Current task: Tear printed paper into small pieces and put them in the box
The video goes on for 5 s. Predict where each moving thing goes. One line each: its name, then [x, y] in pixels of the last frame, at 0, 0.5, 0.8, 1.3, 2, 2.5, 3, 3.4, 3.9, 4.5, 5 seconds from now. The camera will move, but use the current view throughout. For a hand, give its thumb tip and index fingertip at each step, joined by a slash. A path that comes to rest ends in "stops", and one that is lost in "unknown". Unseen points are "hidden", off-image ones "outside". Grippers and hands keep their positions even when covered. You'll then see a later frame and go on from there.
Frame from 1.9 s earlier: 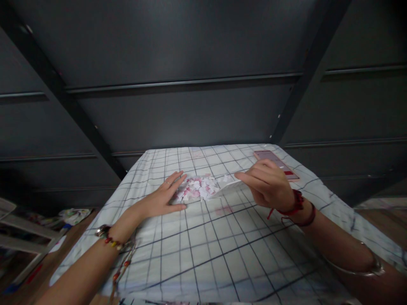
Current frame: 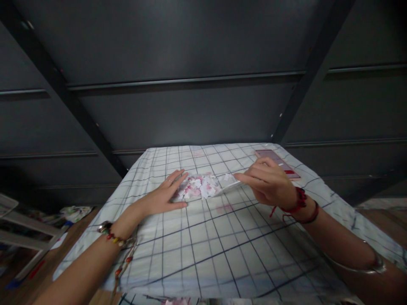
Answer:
white slotted plastic divider: [235, 183] [245, 174] [256, 167] [246, 172] [246, 179] [251, 185] [251, 183] [247, 180] [247, 176] [247, 177] [245, 180]
right hand: [251, 178]/[235, 179] [260, 172]/[243, 169] [265, 160]/[254, 154] [258, 165]/[244, 161] [260, 170]/[245, 169] [260, 173]/[248, 172] [259, 172]/[248, 170] [258, 170]/[245, 170] [260, 168]/[245, 167] [259, 168]/[244, 166] [258, 171]/[244, 170]

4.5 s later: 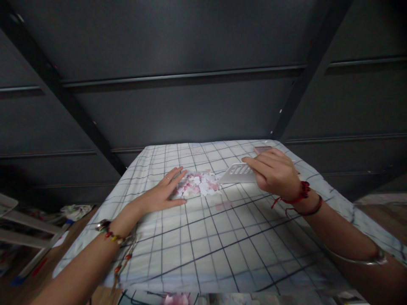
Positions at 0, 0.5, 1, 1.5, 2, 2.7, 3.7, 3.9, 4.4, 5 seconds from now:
right hand: [257, 165]/[242, 163] [255, 168]/[241, 167] [255, 169]/[243, 169] [254, 169]/[240, 168] [254, 170]/[242, 169] [256, 170]/[243, 169] [256, 171]/[243, 170] [256, 172]/[243, 171] [254, 172]/[239, 170] [253, 171]/[238, 169]

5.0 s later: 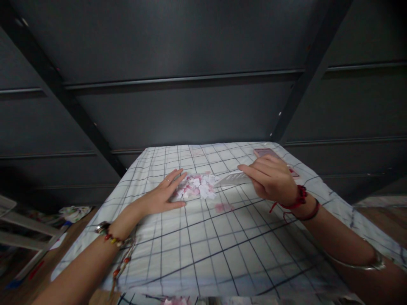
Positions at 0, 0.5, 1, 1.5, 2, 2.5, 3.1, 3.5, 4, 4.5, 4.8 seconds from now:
white slotted plastic divider: [238, 179] [241, 177] [247, 181] [242, 178] [242, 180] [240, 176] [245, 179] [246, 180] [249, 177] [252, 177] [256, 178]
right hand: [253, 173]/[239, 171] [255, 172]/[241, 169] [258, 172]/[245, 169] [257, 171]/[243, 169] [255, 173]/[243, 172] [254, 170]/[240, 169] [257, 172]/[244, 170] [259, 172]/[245, 169] [260, 169]/[248, 167] [264, 166]/[251, 165] [264, 164]/[254, 163]

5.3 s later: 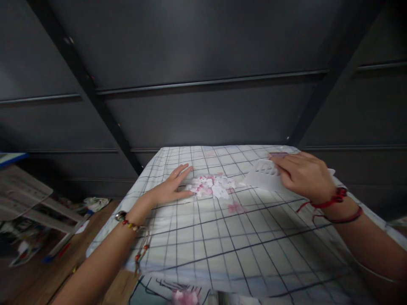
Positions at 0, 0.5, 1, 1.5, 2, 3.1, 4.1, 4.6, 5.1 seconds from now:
white slotted plastic divider: [270, 176] [264, 181] [265, 182] [262, 181] [259, 182] [257, 185] [256, 186] stops
left hand: [192, 193]/[193, 168] [163, 223]/[161, 215] [172, 215]/[170, 216] [205, 181]/[205, 177] [187, 177]/[188, 170] [191, 181]/[189, 169] stops
right hand: [281, 166]/[271, 161] [276, 172]/[265, 168] [277, 173]/[265, 169] [278, 175]/[261, 169] [276, 176]/[260, 173] [271, 180]/[256, 176] [271, 180]/[256, 177] stops

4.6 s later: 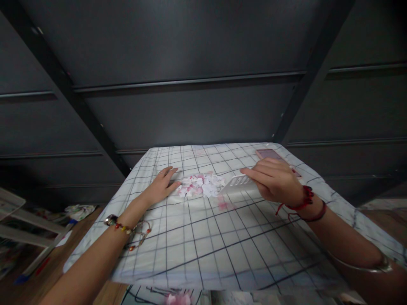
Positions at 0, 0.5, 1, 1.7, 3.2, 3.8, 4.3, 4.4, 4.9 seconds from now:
white slotted plastic divider: [242, 184] [242, 185] [245, 184] [241, 188] [232, 225] [216, 239] [212, 240] [205, 249] [158, 288]
left hand: [180, 182]/[179, 170] [180, 183]/[179, 170] [179, 183]/[178, 170] [180, 183]/[178, 170] [158, 219]/[157, 199] [147, 238]/[150, 214] [147, 237]/[150, 214] [146, 237]/[150, 215] [140, 235]/[149, 217]
right hand: [255, 176]/[242, 174] [256, 175]/[241, 176] [259, 174]/[244, 174] [255, 180]/[242, 181] [253, 226]/[233, 213] [236, 240]/[222, 227] [229, 236]/[216, 222] [223, 242]/[210, 227] [178, 292]/[167, 275]

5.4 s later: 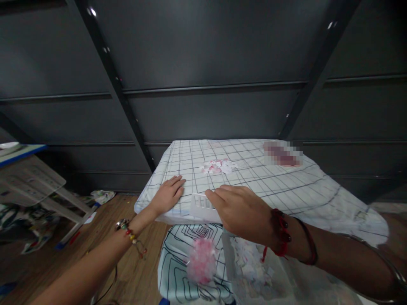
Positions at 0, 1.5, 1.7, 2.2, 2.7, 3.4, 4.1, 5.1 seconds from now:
white slotted plastic divider: [207, 207] [247, 147] [250, 147] [253, 147] [254, 150] [252, 151] stops
left hand: [183, 188]/[186, 181] [200, 153]/[197, 150] [204, 155]/[199, 149] [213, 172]/[208, 151] unknown
right hand: [219, 202]/[211, 204] [255, 143]/[244, 140] [259, 141]/[248, 140] [261, 141]/[251, 140] [261, 143]/[252, 142] stops

